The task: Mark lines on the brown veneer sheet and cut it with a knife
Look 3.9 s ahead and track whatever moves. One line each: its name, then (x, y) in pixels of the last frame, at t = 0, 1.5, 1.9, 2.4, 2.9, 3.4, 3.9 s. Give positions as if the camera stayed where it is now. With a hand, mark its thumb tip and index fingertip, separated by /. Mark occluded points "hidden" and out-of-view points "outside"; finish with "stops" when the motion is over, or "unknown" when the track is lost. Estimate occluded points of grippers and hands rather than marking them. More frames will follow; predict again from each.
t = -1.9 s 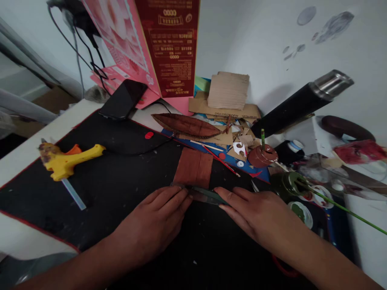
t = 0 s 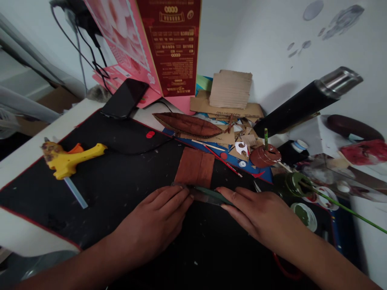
dark green utility knife: (215, 196) (214, 195) (214, 196) (216, 197) (225, 198) (222, 199) (217, 196)
right hand: (226, 206)/(218, 191) (223, 201)/(216, 190) (235, 203)/(214, 189) (238, 206)/(218, 191) (236, 207)/(227, 195) (234, 210)/(224, 194) (225, 203)/(217, 191)

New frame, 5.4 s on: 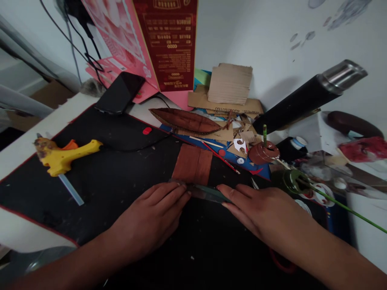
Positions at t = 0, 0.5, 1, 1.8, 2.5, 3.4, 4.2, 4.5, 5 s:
dark green utility knife: (216, 193) (218, 193) (220, 193) (224, 194) (225, 194) (221, 193) (220, 193) (218, 193) (214, 192)
right hand: (227, 199)/(219, 189) (226, 199)/(217, 188) (231, 200)/(221, 189) (233, 202)/(223, 190) (236, 203)/(225, 189) (230, 201)/(220, 189) (230, 202)/(221, 189) (230, 203)/(220, 190) (221, 200)/(214, 188)

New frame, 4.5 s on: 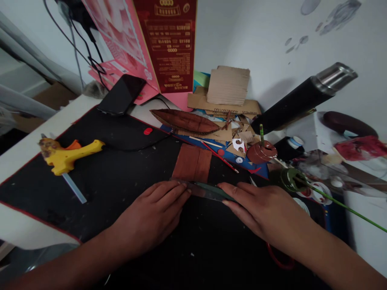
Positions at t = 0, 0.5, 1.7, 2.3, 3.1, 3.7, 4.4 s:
dark green utility knife: (218, 191) (214, 190) (216, 191) (221, 192) (218, 192) (223, 188) (216, 165)
right hand: (229, 200)/(220, 188) (220, 197)/(214, 186) (225, 196)/(218, 186) (230, 200)/(221, 189) (226, 198)/(218, 188) (230, 197)/(220, 188) (217, 175)/(210, 164)

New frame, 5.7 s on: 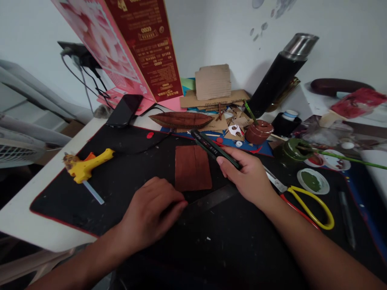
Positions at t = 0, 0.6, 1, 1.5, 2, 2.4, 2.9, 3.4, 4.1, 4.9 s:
brown veneer sheet: (193, 168) (191, 167) (190, 167) (190, 170) (185, 170) (181, 166) (183, 169) stops
clear plastic ruler: (204, 205) (207, 205) (207, 205) (207, 205) (207, 205) (207, 205) (207, 205) (207, 205) (208, 202) (205, 188)
left hand: (183, 199)/(183, 205) (173, 181)/(186, 173) (179, 182)/(194, 166) (176, 168)/(217, 168) (175, 175)/(204, 156) (181, 180)/(188, 148) (181, 186)/(182, 153) (194, 203)/(188, 166) (186, 214)/(188, 211) (186, 156)/(188, 158)
right hand: (217, 158)/(211, 152) (219, 156)/(210, 151) (219, 157)/(211, 155) (221, 153)/(213, 151) (221, 152)/(213, 149) (221, 153)/(214, 156) (220, 154)/(212, 153) (220, 154)/(211, 152) (221, 152)/(217, 158) (221, 151)/(215, 154)

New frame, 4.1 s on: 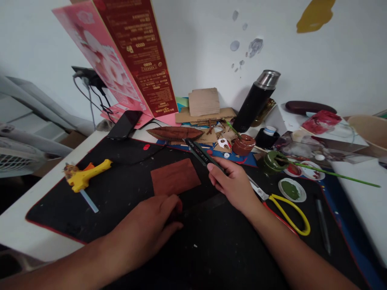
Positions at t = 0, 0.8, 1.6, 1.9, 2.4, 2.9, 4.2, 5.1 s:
clear plastic ruler: (197, 209) (194, 196) (188, 205) (188, 203) (191, 202) (191, 200) (194, 202) (194, 202)
left hand: (176, 222)/(178, 218) (177, 166)/(180, 168) (178, 194)/(189, 183) (181, 194)/(186, 181) (183, 194)/(188, 181) (183, 190)/(187, 181) (181, 191)/(188, 183) (180, 191)/(188, 183)
right hand: (206, 163)/(205, 168) (206, 162)/(203, 164) (204, 163)/(201, 166) (204, 163)/(200, 167) (202, 164)/(198, 166) (201, 165)/(195, 165) stops

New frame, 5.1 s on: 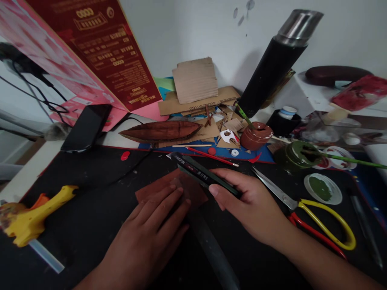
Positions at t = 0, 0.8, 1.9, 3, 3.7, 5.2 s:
dark green utility knife: (204, 175) (204, 175) (203, 173) (213, 202) (211, 202) (208, 207)
right hand: (208, 184)/(197, 180) (208, 185)/(196, 180) (204, 184)/(197, 177) (219, 216)/(206, 194) (218, 215)/(208, 191) (222, 229)/(207, 194)

